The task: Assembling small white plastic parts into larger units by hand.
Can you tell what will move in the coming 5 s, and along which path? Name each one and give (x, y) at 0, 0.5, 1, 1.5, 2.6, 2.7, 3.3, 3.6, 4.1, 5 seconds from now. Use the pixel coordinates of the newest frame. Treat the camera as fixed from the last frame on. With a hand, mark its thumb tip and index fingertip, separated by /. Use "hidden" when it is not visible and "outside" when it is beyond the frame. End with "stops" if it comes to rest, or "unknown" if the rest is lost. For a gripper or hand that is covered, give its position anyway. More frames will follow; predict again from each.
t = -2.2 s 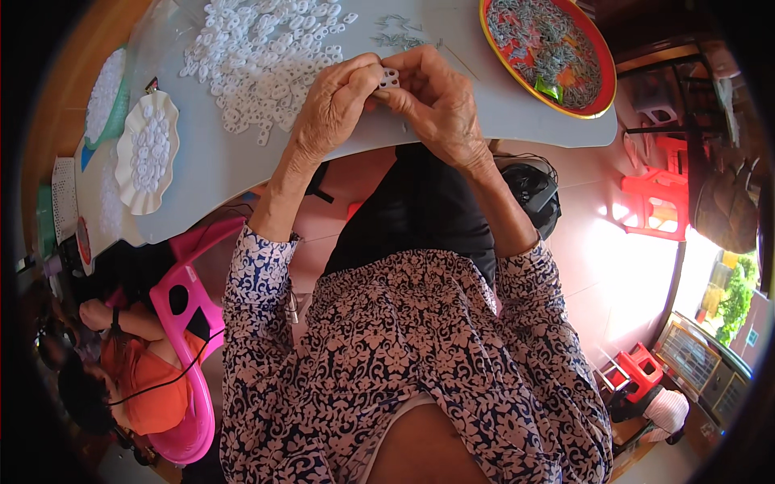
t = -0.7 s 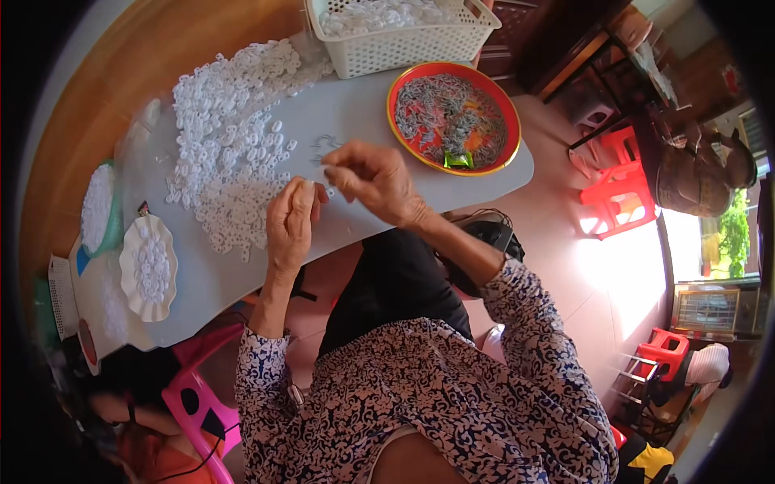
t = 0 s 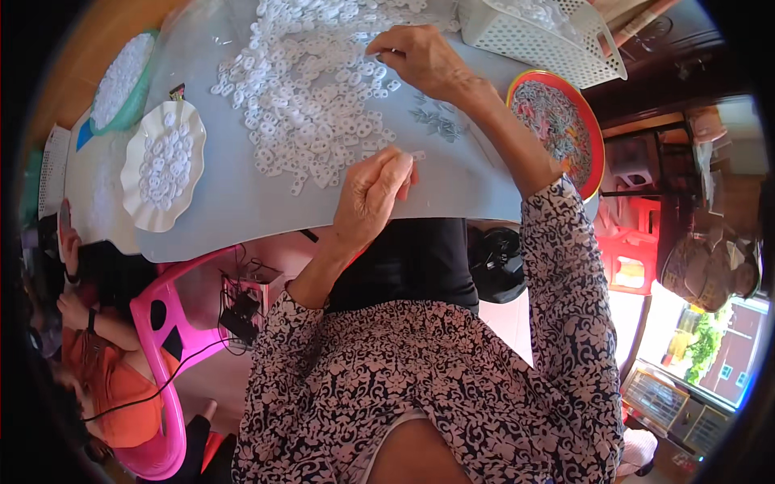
small white two-hole plastic insert: hidden hidden hidden hidden (410, 130) (412, 130) (416, 152) (408, 157) (411, 162) (414, 168)
left hand: (403, 156)/(407, 182) (416, 162)/(414, 187) (418, 160)/(414, 186) (416, 156)/(410, 182) (399, 127)/(413, 142) (402, 130)/(414, 145) (415, 162)/(408, 187) (403, 156)/(406, 184) (405, 159)/(403, 189) (410, 167)/(403, 188)
right hand: (382, 55)/(375, 53) (383, 57)/(374, 58) (390, 62)/(379, 59) (378, 80)/(375, 77) (418, 123)/(412, 120) (417, 124)/(413, 121) (418, 122)/(423, 124) (428, 85)/(433, 87) (419, 84)/(426, 85) (431, 160)/(427, 156)

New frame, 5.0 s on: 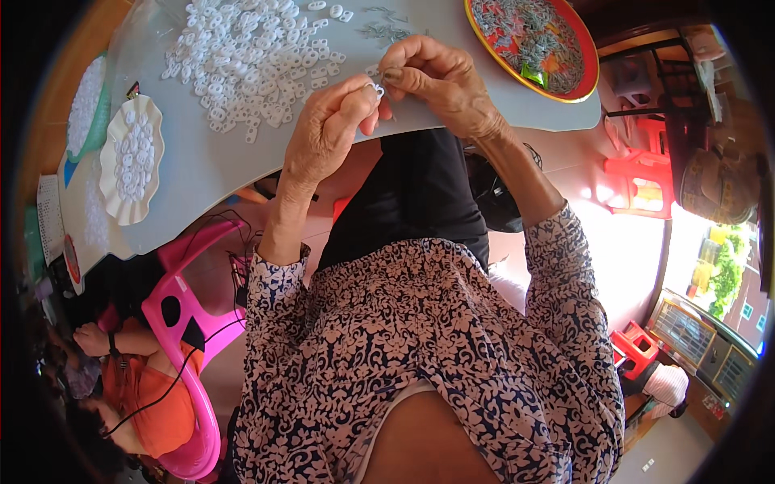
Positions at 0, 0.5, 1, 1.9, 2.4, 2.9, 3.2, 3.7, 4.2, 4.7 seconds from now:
small white two-hole plastic insert: (377, 90) (380, 86) (386, 84) (373, 80) (380, 81) (377, 80) (390, 71) (386, 70) stops
white oval plastic shell: hidden hidden hidden hidden hidden (311, 4) (366, 48) (373, 52) (376, 58) (382, 62)
left hand: (370, 89)/(370, 116) (377, 87)/(369, 115) (382, 85)/(372, 112) (375, 85)/(379, 101) outside (312, 11)/(310, 3) (354, 44)/(359, 51) (363, 49)/(372, 63) (369, 55)/(364, 70) (376, 59)/(366, 72)
right hand: (393, 75)/(388, 72) (393, 75)/(390, 61) (399, 73)/(395, 61) (388, 77)/(379, 83) (390, 80)/(386, 77) (391, 77)/(384, 79) (401, 66)/(392, 67) (394, 70)/(388, 50) stops

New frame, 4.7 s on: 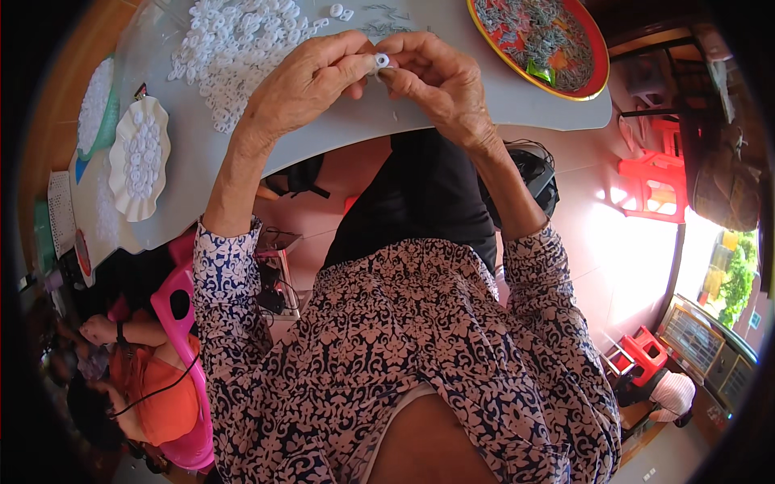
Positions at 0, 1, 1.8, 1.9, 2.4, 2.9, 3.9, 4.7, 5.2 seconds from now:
white oval plastic shell: (380, 60) (378, 71) (384, 73) (380, 66) (392, 21) hidden hidden hidden hidden
small white two-hole plastic insert: (346, 15) (346, 15) (346, 15) (346, 15) (346, 15) (346, 15) (360, 22) (353, 60) (359, 56)
left hand: (373, 58)/(366, 71) (363, 69)/(371, 81) (370, 72)/(371, 85) (366, 64)/(369, 83) (370, 69)/(372, 85) (364, 74)/(373, 100) (375, 65)/(377, 91) (347, 51)/(356, 55) (356, 56)/(371, 61)
right hand: (392, 71)/(383, 49) (377, 88)/(374, 61) (373, 82)/(385, 72) (375, 77)/(381, 69) (404, 7)/(397, 1) outside (362, 17)/(358, 9) (361, 46)/(359, 41) (373, 40)/(377, 40)

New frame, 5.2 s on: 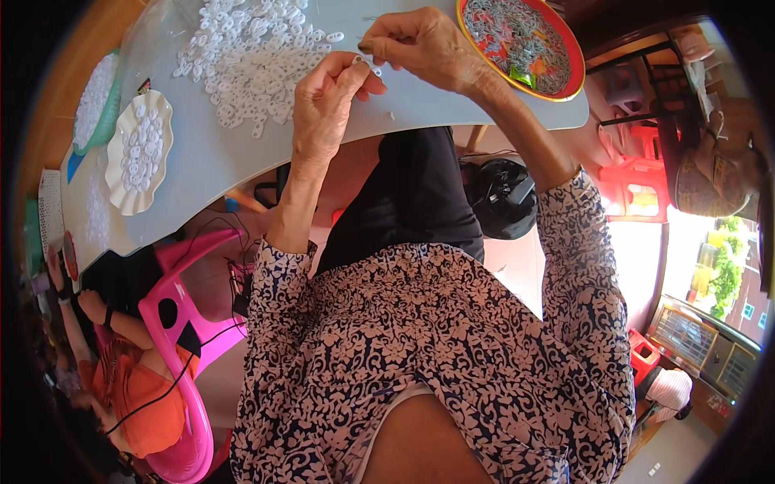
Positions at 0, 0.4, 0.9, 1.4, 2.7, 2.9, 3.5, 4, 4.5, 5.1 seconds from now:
small white two-hole plastic insert: (363, 60) (360, 65) (373, 80) (382, 79) (385, 84) (389, 82) (381, 72) (394, 74) (402, 67) (401, 68)
white oval plastic shell: (334, 38) (334, 38) (334, 38) (334, 38) (334, 38) (334, 38) (334, 38) (336, 37) (369, 34) (384, 58)
tiny metal spring clip: hidden hidden (398, 65) (385, 75) (387, 81) (389, 80) (381, 74) hidden hidden hidden
left hand: (359, 61)/(371, 68) (355, 69)/(370, 75) (366, 77)/(377, 91) (372, 78)/(380, 89) (385, 85)/(385, 96) (387, 85)/(387, 95) (381, 77)/(385, 83) (324, 36)/(331, 20) (360, 45)/(361, 31) (365, 56)/(376, 64)
right hand: (373, 48)/(376, 49) (434, 71)/(436, 67) (406, 73)/(406, 70) (394, 72)/(388, 60) (395, 75)/(392, 78) (392, 74)/(394, 81) (394, 75)/(388, 76) (398, 74)/(393, 73) (407, 71)/(400, 71) (405, 65)/(397, 62)

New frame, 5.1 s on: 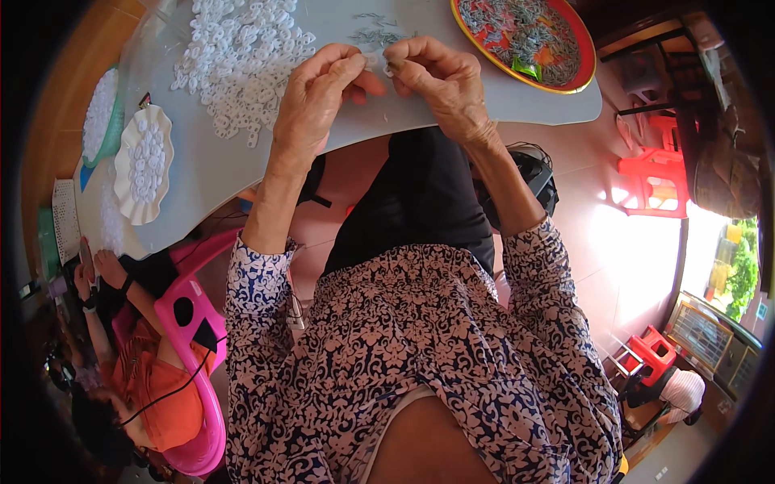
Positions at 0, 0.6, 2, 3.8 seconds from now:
left hand: (356, 56)/(369, 63) (360, 50)/(372, 53) (360, 62)/(364, 77) (373, 103)/(375, 130)
right hand: (398, 63)/(390, 60) (389, 66)/(389, 48) (375, 86)/(373, 57) unknown

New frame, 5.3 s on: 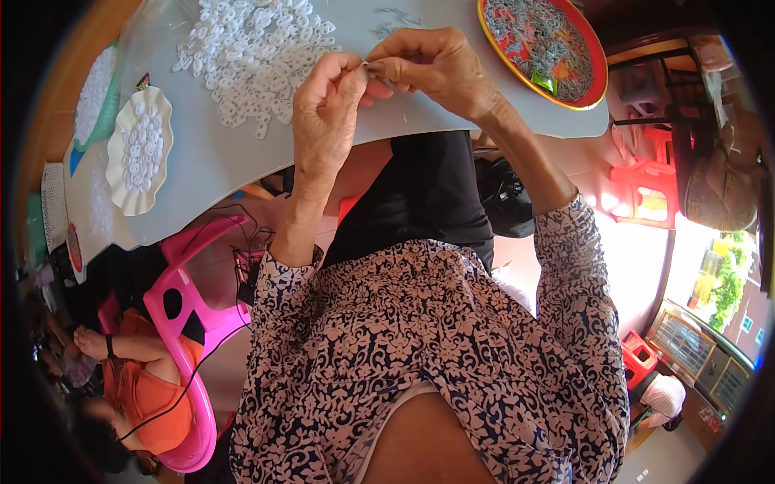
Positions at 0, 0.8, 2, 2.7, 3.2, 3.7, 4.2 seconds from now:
small white two-hole plastic insert: (367, 67) (377, 77) (380, 79) (386, 83) (393, 81) (399, 82) (398, 89)
left hand: (365, 67)/(372, 66) (361, 74)/(377, 77) (368, 78)/(380, 78) (377, 82)/(386, 85) (387, 82)/(396, 87) (394, 85)/(405, 87) (395, 88)/(404, 96)
right hand: (380, 65)/(374, 65) (429, 3)/(429, 2) (422, 16)/(431, 13) (414, 77)/(406, 70) (405, 66)/(399, 57) (414, 67)/(408, 50) (413, 77)/(405, 80)

